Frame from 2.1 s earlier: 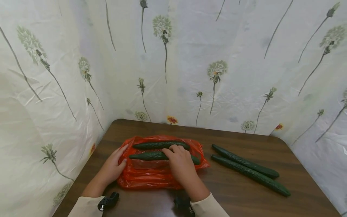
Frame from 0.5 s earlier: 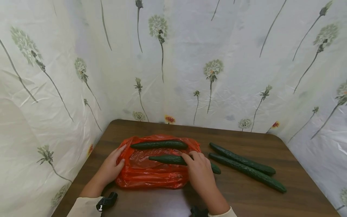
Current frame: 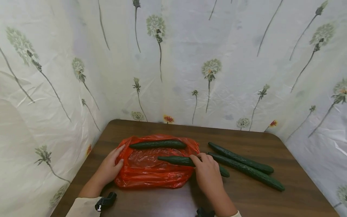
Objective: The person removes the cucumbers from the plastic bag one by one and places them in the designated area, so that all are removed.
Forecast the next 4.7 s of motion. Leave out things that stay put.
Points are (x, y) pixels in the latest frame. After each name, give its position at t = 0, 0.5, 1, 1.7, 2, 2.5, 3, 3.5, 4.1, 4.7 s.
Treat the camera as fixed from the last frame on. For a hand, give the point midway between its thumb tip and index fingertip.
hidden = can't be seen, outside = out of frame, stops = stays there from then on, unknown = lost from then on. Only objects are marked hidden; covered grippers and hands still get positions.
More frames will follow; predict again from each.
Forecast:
green cucumber: (195, 163) (204, 164) (210, 165) (220, 166) (225, 167) (229, 168) (236, 170) (238, 171) (241, 173) (242, 173)
right hand: (198, 160) (206, 161) (212, 162) (221, 162) (225, 162) (228, 164) (235, 165) (237, 166) (240, 167) (238, 169)

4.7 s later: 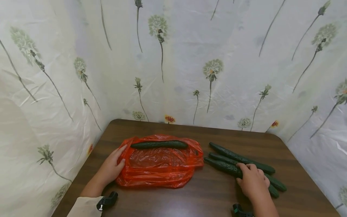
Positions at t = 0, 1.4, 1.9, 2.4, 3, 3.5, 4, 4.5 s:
right hand: (240, 169) (205, 146) (187, 144) (175, 145) (165, 142) stops

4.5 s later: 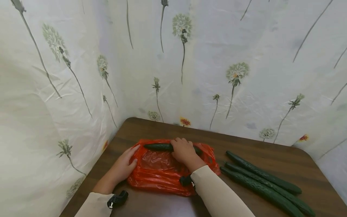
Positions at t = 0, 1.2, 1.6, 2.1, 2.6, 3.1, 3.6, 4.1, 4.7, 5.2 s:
green cucumber: (173, 147) (174, 148) (174, 148) (175, 147) (174, 149) (174, 153) (181, 160) (197, 169) (226, 182) (254, 190)
right hand: (178, 146) (179, 145) (180, 146) (181, 147) (181, 151) (181, 153) (187, 160) (203, 169) (228, 181) (252, 188)

